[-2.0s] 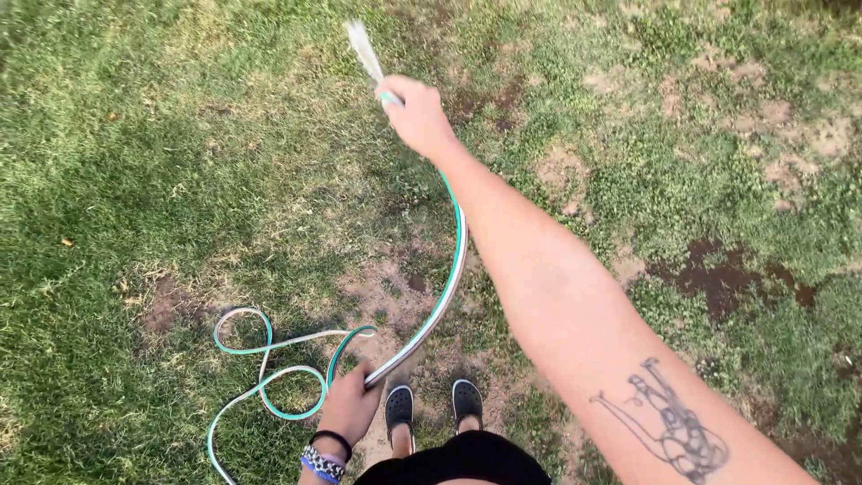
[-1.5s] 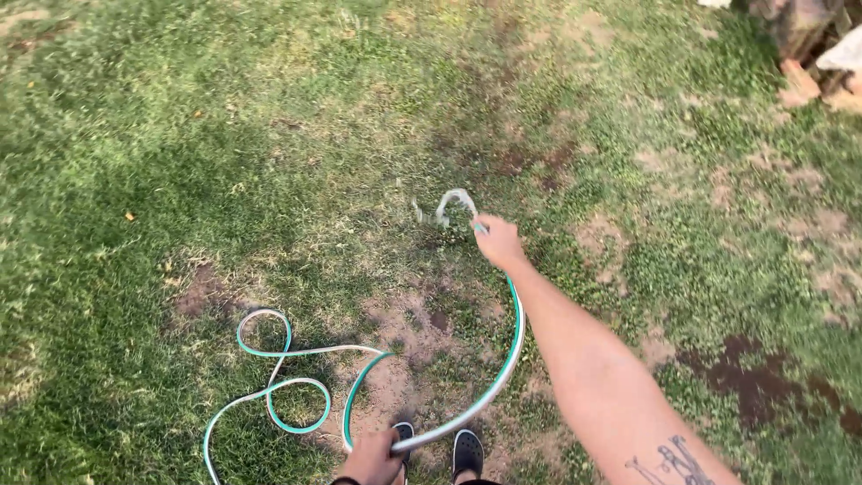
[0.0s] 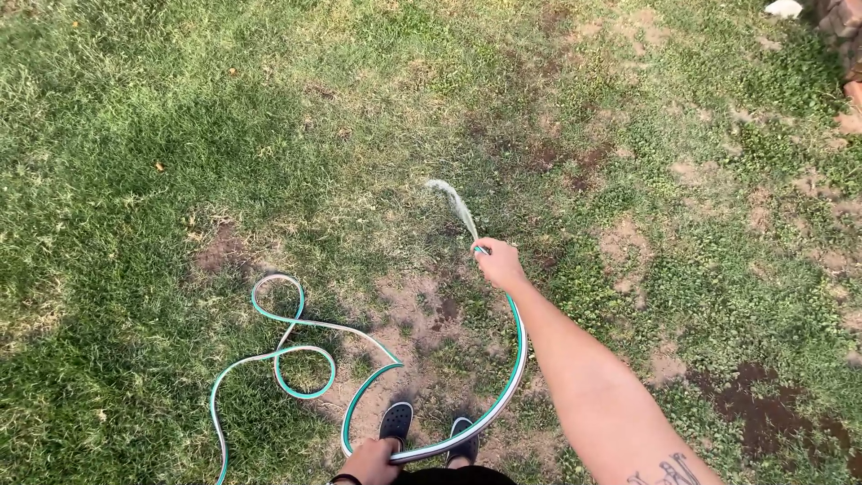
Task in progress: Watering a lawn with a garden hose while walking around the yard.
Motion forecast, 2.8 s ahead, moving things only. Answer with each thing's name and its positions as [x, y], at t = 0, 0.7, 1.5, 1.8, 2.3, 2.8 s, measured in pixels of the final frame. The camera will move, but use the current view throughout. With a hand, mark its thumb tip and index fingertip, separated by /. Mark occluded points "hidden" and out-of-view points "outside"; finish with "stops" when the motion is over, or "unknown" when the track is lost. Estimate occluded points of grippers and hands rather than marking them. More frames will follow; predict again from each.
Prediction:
right hand: [480, 254]/[468, 249] [482, 244]/[473, 236] [486, 240]/[476, 232] [486, 239]/[477, 232] [486, 240]/[478, 232] [491, 242]/[485, 230]

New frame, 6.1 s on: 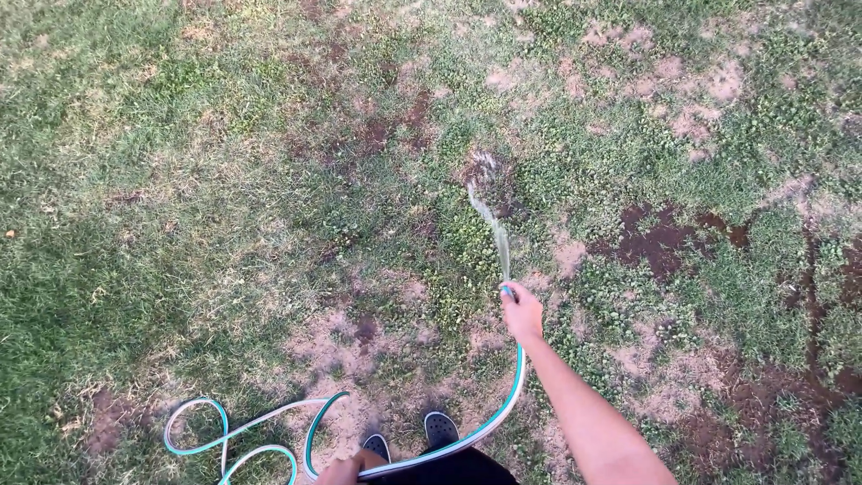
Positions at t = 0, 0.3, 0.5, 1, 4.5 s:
green and white garden hose: [343, 393] [342, 393] [344, 392] [320, 400] outside
right hand: [499, 296]/[494, 291] [481, 291]/[479, 279] [476, 288]/[472, 277] [433, 323]/[430, 311] outside

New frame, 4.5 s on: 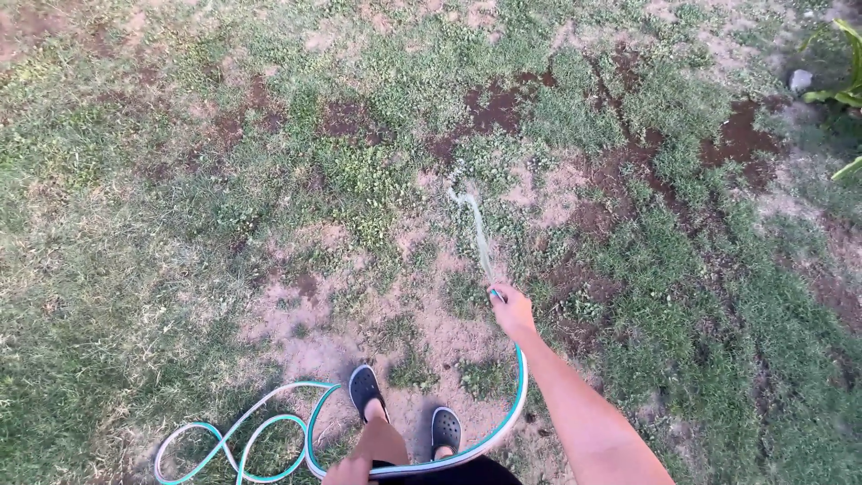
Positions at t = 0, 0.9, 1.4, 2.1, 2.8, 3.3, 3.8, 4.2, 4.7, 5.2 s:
green and white garden hose: [337, 387] [326, 384] [321, 381] [318, 387] [314, 395] [315, 396] [314, 399] [312, 400] [307, 406] [302, 412]
left hand: [370, 476]/[367, 470] outside outside outside outside outside outside outside outside outside
right hand: [492, 298]/[486, 288] [469, 310]/[466, 297] [452, 317]/[445, 310] [423, 302]/[416, 294] [404, 280]/[399, 272] [401, 300]/[394, 296] [401, 310]/[393, 305] [398, 310]/[391, 304] [377, 323]/[367, 324] [348, 332]/[340, 329]

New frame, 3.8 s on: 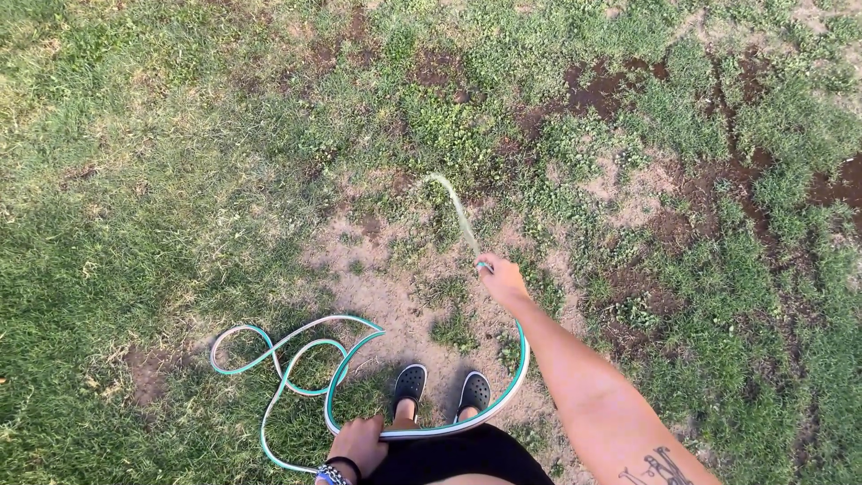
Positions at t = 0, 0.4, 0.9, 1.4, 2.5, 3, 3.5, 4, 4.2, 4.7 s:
left hand: [380, 440]/[379, 433] [377, 440]/[378, 434] [372, 451]/[374, 442] [364, 458]/[366, 450] [368, 452]/[368, 445] [375, 447]/[375, 440] [375, 446]/[378, 441] [376, 446]/[377, 438] stops
right hand: [481, 269]/[473, 263] [478, 269]/[471, 262] [455, 276]/[445, 275] [427, 278]/[418, 273] [429, 275]/[419, 268] [448, 270]/[437, 264] [460, 240]/[452, 231] [469, 264]/[461, 259] [470, 250]/[461, 245] [473, 284]/[465, 279]

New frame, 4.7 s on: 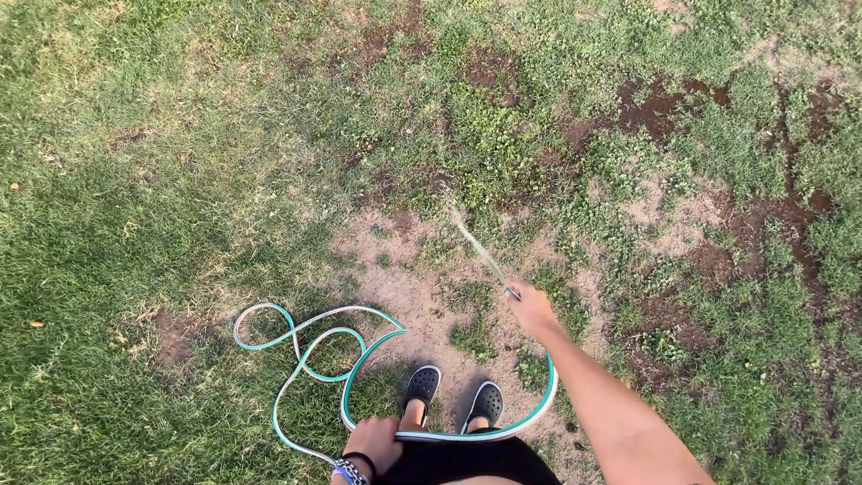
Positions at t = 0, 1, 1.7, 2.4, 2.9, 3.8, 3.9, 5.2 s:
green and white garden hose: [401, 329] [404, 320] [405, 318] [398, 344] [389, 444] [366, 458] [367, 453] [369, 464]
left hand: [393, 439]/[394, 432] [394, 430]/[396, 422] [387, 430]/[392, 419] [381, 463]/[385, 454] outside outside outside outside
right hand: [508, 296]/[499, 290] [515, 291]/[505, 283] [531, 318]/[530, 307] [534, 341]/[536, 335] [542, 420]/[531, 408] outside/[522, 462] outside/[522, 468] outside

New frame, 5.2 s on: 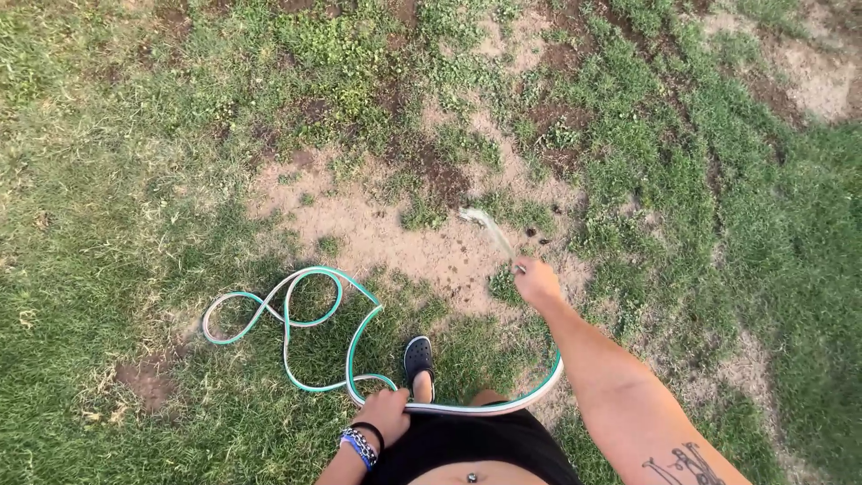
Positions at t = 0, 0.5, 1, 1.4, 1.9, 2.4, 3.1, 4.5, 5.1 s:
green and white garden hose: [380, 307] [384, 308] [383, 306] [381, 308] [379, 307] [375, 308] [379, 309] [404, 325] [404, 321]
left hand: [400, 411]/[402, 407] [407, 412]/[410, 405] [407, 409]/[409, 404] [403, 407]/[406, 403] [403, 404]/[407, 397] [400, 406]/[406, 398] [396, 405]/[400, 399] [427, 426]/[432, 424] [422, 415]/[424, 413]
right hand: [520, 277]/[510, 271] [537, 273]/[535, 262] [531, 265]/[525, 251] [519, 258]/[512, 244] [505, 250]/[499, 243] [496, 254]/[488, 245] [527, 271]/[524, 259] [564, 307]/[560, 294] [572, 329]/[569, 321]

